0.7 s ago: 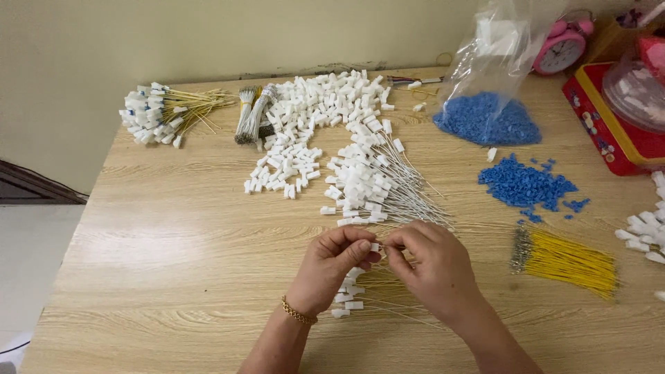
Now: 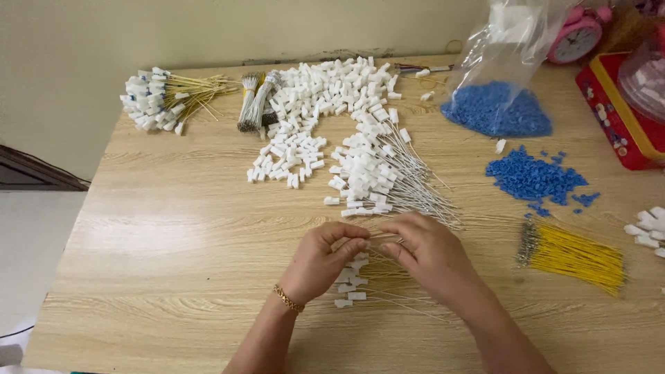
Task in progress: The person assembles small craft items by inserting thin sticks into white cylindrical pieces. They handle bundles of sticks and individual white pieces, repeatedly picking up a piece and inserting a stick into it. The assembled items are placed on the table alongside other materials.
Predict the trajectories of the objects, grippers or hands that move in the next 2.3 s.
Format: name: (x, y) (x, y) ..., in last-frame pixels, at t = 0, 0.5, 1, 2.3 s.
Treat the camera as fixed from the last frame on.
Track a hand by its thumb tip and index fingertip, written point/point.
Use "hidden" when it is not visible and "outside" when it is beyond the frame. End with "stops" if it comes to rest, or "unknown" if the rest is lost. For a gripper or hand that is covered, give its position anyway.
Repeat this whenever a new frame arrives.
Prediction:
small bundle of yellow and white wires with white connectors: (374, 276) (376, 270) (353, 290) (186, 230)
left hand: (362, 242)/(366, 236) (384, 296)/(371, 229) (341, 300)/(345, 277) (166, 243)/(175, 229)
right hand: (384, 249)/(382, 234) (390, 278)/(391, 234) (405, 272)/(406, 237) (403, 252)/(406, 244)

